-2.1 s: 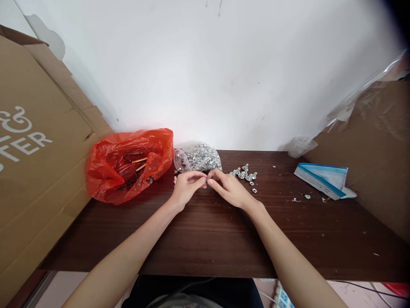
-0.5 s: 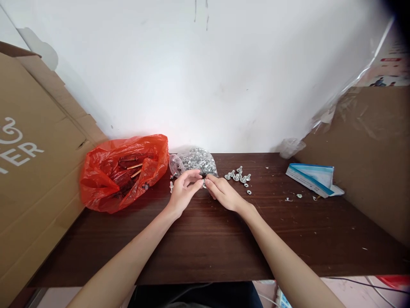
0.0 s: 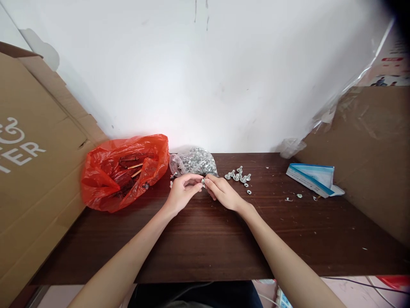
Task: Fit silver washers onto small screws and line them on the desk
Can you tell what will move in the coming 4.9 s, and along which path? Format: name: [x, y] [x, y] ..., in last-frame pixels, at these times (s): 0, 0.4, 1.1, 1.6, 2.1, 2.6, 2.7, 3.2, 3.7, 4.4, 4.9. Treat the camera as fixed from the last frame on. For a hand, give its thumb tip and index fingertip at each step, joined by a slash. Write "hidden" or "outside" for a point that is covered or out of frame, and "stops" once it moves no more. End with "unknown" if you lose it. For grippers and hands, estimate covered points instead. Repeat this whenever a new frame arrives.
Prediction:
left hand: [204, 183]/[203, 179] [203, 181]/[203, 180] [204, 183]/[202, 179] [203, 181]/[202, 180] [201, 181]/[200, 177] [203, 187]/[203, 185] [203, 191]/[201, 191] [202, 193]/[201, 195] [204, 197]/[201, 197] [203, 190]/[204, 192] [204, 187]/[205, 187]
right hand: [205, 179]/[210, 191] [204, 180]/[210, 193] [204, 176]/[208, 191] [202, 177]/[206, 191] [204, 174]/[202, 187] [202, 181]/[210, 192] [201, 183]/[207, 195] [204, 184]/[205, 187] [200, 191]/[202, 194] [202, 181]/[205, 185] [210, 177]/[210, 179]

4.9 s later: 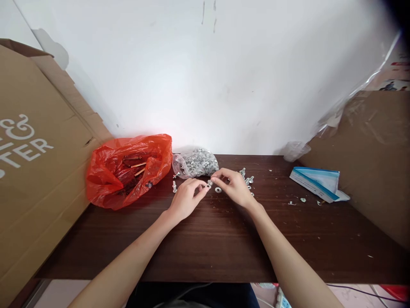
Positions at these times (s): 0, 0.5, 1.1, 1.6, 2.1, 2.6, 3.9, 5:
small silver screw with washer: [210, 182] [239, 170] hidden hidden [230, 166] stops
small silver screw: [174, 189] hidden hidden hidden [192, 191] stops
flat silver washer: hidden [207, 186] [207, 186] [207, 186] [207, 187] hidden [197, 189] [195, 192]
left hand: [207, 188]/[207, 187] [185, 181]/[186, 180] [182, 188]/[184, 184] [181, 187]/[190, 185] [194, 193]/[202, 188] [196, 194]/[206, 185] [196, 194]/[197, 194] [198, 196]/[199, 181]
right hand: [213, 178]/[213, 179] [243, 167]/[240, 167] [244, 172]/[237, 171] [247, 174]/[236, 171] [210, 184]/[207, 182] [208, 186]/[208, 185] [201, 187]/[200, 186] [203, 185]/[200, 185]

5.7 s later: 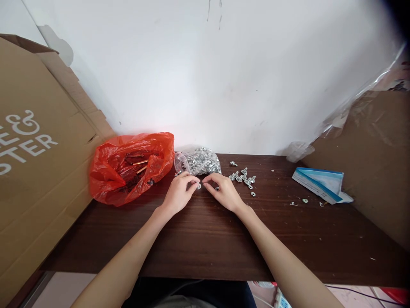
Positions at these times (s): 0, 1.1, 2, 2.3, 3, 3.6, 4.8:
small silver ring washer: [250, 187] [250, 187] [246, 185] [238, 182] [222, 177] [204, 181] [203, 186]
left hand: [198, 184]/[201, 183] [203, 182]/[201, 181] [201, 184]/[203, 182] [201, 183]/[202, 184] [205, 187]/[206, 190] [205, 187]/[207, 190] [205, 188]/[207, 194]
right hand: [206, 184]/[202, 184] [250, 179]/[252, 182] [246, 187]/[248, 189] [240, 185]/[238, 182] [224, 177]/[220, 175] [206, 184]/[205, 182] [206, 186]/[206, 187]

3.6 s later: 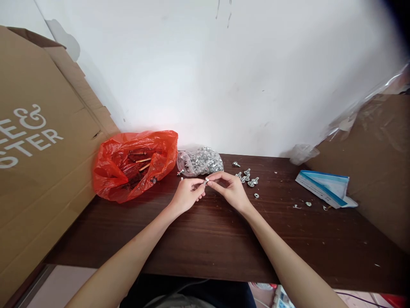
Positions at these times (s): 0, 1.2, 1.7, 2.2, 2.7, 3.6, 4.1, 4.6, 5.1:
right hand: [209, 183]/[208, 181] [209, 185]/[209, 186] [209, 185]/[208, 184] [208, 185]/[205, 180] [208, 184]/[205, 179] [206, 183]/[204, 182] [208, 185]/[206, 180] [208, 187]/[207, 183] [209, 187]/[211, 193]

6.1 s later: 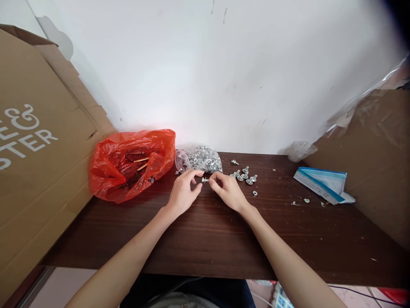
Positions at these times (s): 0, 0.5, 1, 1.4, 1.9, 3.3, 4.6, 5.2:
left hand: [200, 184]/[205, 175] [204, 186]/[208, 178] [203, 187]/[207, 181] [202, 187]/[205, 185] [200, 186]/[202, 185] [200, 185]/[203, 184] [207, 179]/[206, 177] [208, 182]/[205, 176]
right hand: [210, 180]/[211, 185] [208, 182]/[208, 187] [209, 181]/[209, 186] [207, 184]/[209, 190] [207, 183]/[209, 187] [205, 188]/[203, 180] [212, 179]/[212, 178] [211, 180]/[210, 182]

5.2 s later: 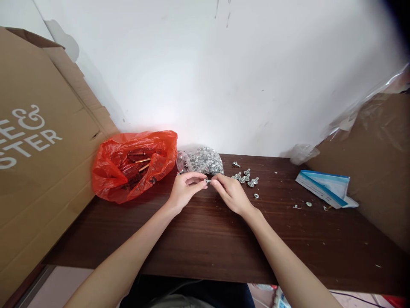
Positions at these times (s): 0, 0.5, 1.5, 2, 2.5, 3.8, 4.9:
right hand: [212, 181]/[211, 184] [212, 182]/[211, 183] [211, 184]/[209, 179] [208, 186]/[205, 184] [209, 188]/[201, 184] [208, 186]/[205, 182] [209, 186]/[205, 184]

